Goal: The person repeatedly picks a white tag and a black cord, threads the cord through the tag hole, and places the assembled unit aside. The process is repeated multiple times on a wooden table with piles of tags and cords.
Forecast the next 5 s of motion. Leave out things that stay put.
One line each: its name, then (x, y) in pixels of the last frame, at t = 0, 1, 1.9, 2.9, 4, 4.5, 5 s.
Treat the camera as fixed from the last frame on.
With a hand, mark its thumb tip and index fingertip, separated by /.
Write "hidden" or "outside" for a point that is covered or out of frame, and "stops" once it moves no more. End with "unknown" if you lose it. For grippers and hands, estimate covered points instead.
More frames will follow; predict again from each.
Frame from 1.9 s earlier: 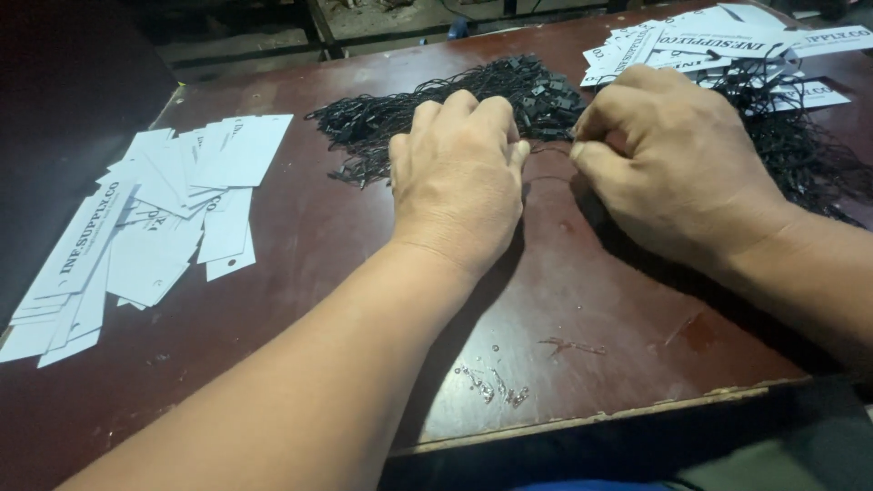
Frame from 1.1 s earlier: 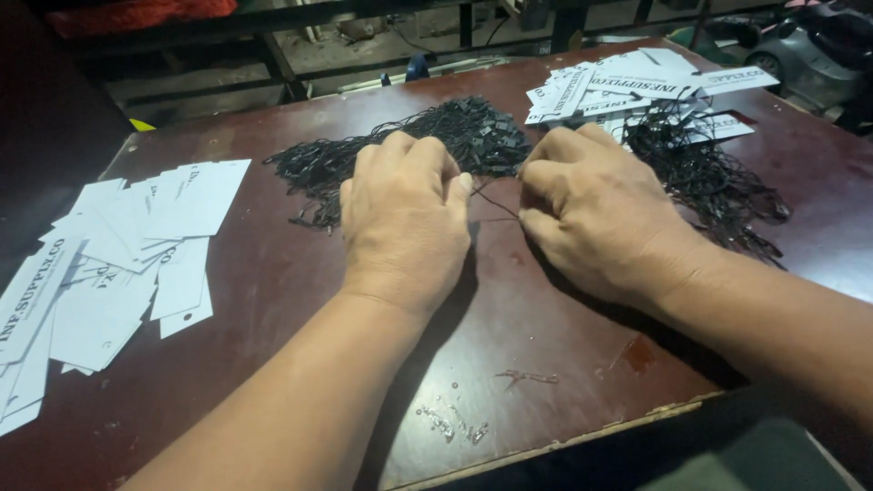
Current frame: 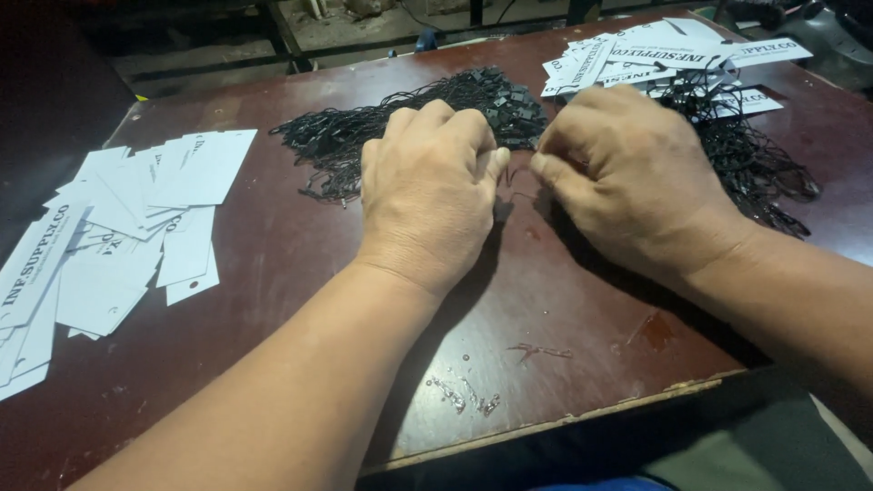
black cord with plastic fastener: (520, 172) (535, 188) (571, 110) (555, 213) hidden hidden (542, 177)
left hand: (505, 157)/(480, 168) (477, 153)/(482, 159) (433, 116)/(414, 124) (439, 168)/(464, 137) (467, 233)/(491, 170) (480, 221)/(505, 183) (520, 203)/(507, 181)
right hand: (534, 162)/(554, 166) (536, 164)/(535, 175) (606, 108)/(600, 119) (538, 134)/(541, 125) unknown

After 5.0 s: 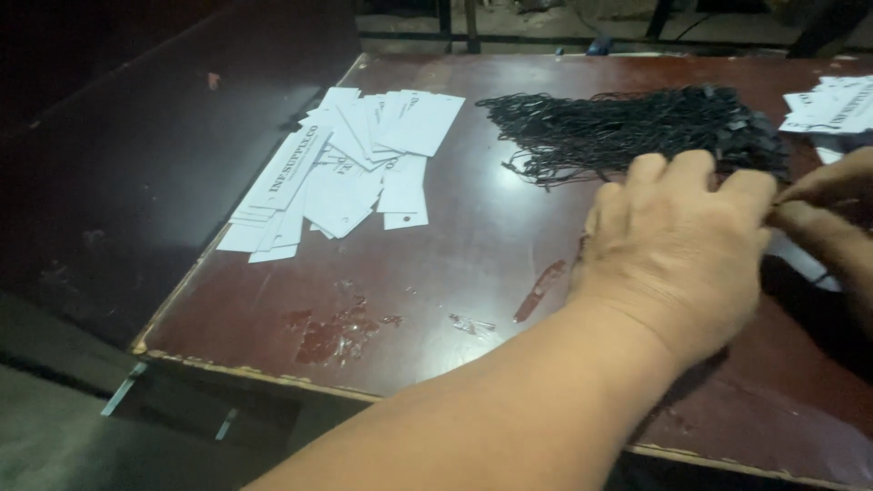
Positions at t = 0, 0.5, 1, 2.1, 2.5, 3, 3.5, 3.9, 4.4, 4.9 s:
black cord with plastic fastener: (775, 215) (725, 242) (720, 237) stops
white paper tag: (430, 124) (430, 124) (430, 124) (420, 123) (418, 121) (411, 124) (377, 105) (369, 86) (370, 102) (372, 122)
left hand: (768, 236)/(750, 209) (664, 190)/(662, 190) (404, 166)/(403, 152) (431, 137)/(391, 134) (432, 139)/(376, 130) (403, 150)/(373, 142) (365, 131)/(359, 147) (344, 125)/(332, 143) (315, 146)/(327, 158) (339, 156)/(348, 126)
right hand: (781, 209)/(779, 204) (750, 213)/(755, 222) (759, 212)/(759, 218) (753, 207)/(757, 219) (749, 211)/(753, 224) (751, 211)/(759, 221) (750, 204)/(752, 223) (755, 202)/(760, 216) stops

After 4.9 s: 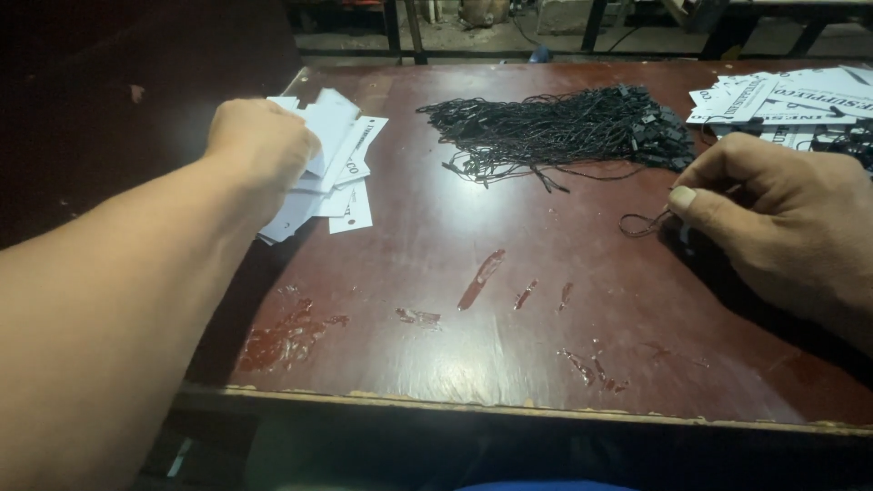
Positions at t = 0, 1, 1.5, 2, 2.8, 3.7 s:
black cord with plastic fastener: (651, 221) (649, 219) (649, 220) (644, 219) (582, 221) hidden
white paper tag: (326, 132) (504, 182) (522, 192) (526, 197) (557, 226) (562, 235)
left hand: (294, 167)/(302, 138) (497, 219)/(499, 177) (478, 215)/(496, 180) (498, 203)/(512, 175) (566, 182)/(580, 166) (587, 187)/(602, 183)
right hand: (677, 190)/(682, 203) (672, 196)/(676, 204) (673, 197)/(677, 205) (670, 201)/(679, 197) (585, 190)/(585, 200) (587, 194)/(587, 202)

